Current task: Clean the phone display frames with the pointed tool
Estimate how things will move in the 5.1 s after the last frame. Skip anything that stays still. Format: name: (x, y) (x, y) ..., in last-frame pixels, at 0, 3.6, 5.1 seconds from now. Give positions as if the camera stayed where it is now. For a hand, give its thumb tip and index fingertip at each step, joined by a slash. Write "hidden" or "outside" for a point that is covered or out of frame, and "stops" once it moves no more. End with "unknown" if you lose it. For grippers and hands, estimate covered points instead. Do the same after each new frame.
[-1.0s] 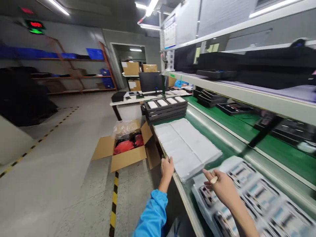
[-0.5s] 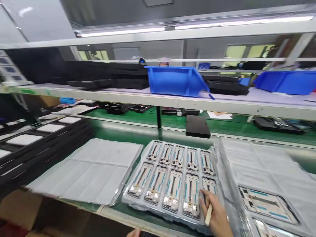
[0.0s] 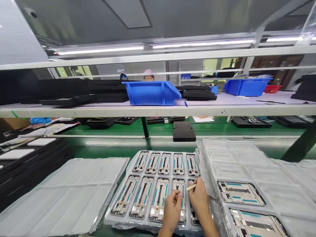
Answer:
pointed tool with cream handle: (193, 186) (196, 175) (194, 173)
phone display frame: (195, 204) (183, 163) (180, 166)
left hand: (182, 190)/(184, 197) (180, 158)/(183, 164) (176, 160)/(177, 164)
right hand: (191, 182)/(193, 184) (187, 172)/(190, 177) (187, 170)/(188, 173)

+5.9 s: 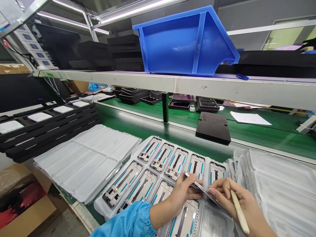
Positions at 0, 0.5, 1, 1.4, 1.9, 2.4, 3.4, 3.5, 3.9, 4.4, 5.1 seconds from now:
pointed tool with cream handle: (238, 209) (236, 214) (234, 217) (230, 209) (228, 209) (224, 216) (219, 218) (219, 220) (220, 219) (217, 224) (215, 222)
phone display frame: (203, 191) (204, 192) (202, 191) (203, 194) (202, 194) (202, 195) (204, 195) (204, 196) (205, 194) (211, 195) (213, 195)
left hand: (196, 173)/(194, 177) (195, 172)/(196, 179) (197, 175)/(195, 179) (198, 182)/(197, 187) (199, 184)/(197, 188) (199, 182)/(196, 187) (194, 179)/(204, 184) (195, 179)/(204, 184) (192, 175)/(206, 181) (185, 170)/(206, 182) (187, 173)/(207, 179)
right hand: (211, 189)/(227, 199) (211, 193)/(224, 203) (214, 198)/(224, 213) (212, 204)/(218, 220) (210, 209)/(214, 218) (208, 204)/(216, 215) (206, 204)/(214, 218) (205, 206)/(213, 220) (204, 208)/(212, 217) (206, 207)/(207, 217) (206, 207)/(208, 219)

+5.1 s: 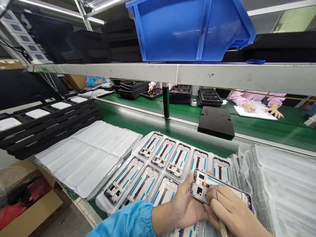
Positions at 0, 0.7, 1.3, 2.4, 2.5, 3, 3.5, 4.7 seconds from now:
pointed tool with cream handle: (221, 221) (251, 220) (229, 204) (222, 206) (222, 207) (221, 209) (221, 212) (221, 222)
phone display frame: (218, 193) (212, 187) (213, 184) (211, 184) (211, 184) (212, 184) (212, 185) (215, 188)
left hand: (190, 169)/(211, 176) (190, 165)/(215, 177) (187, 163)/(211, 177) (185, 163)/(211, 175) (185, 163)/(212, 176) (186, 164)/(212, 178) (186, 164)/(212, 179) (188, 165)/(215, 185)
right hand: (211, 206)/(213, 217) (227, 203)/(212, 195) (214, 198)/(205, 196) (215, 202)/(203, 197) (215, 203)/(203, 197) (213, 204)/(199, 198) (214, 206)/(199, 199) (212, 220)/(196, 202)

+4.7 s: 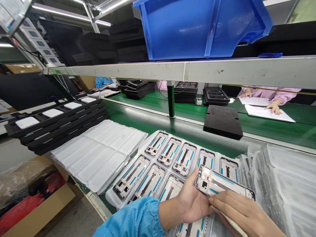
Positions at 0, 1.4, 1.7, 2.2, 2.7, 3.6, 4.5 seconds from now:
phone display frame: (224, 188) (223, 187) (222, 187) (221, 183) stops
left hand: (195, 164)/(223, 185) (193, 164)/(222, 182) (192, 163)/(221, 180) (191, 162)/(220, 176) stops
right hand: (222, 221)/(204, 201) (225, 209)/(210, 208) (225, 207)/(212, 208) (226, 208)/(212, 204) (225, 222)/(210, 202) (223, 230)/(207, 201) outside/(208, 204)

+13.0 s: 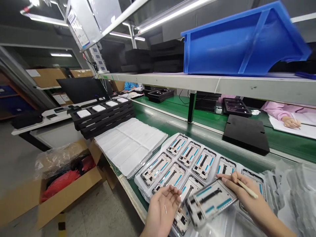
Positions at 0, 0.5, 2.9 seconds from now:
pointed tool with cream handle: (246, 188) (267, 188) (235, 203)
phone display frame: (211, 201) (226, 168) (216, 172)
left hand: (169, 186)/(169, 187) (191, 145)/(208, 152) (212, 161)/(212, 169)
right hand: (222, 175)/(235, 184) (242, 167)/(253, 181) (221, 184)/(224, 193)

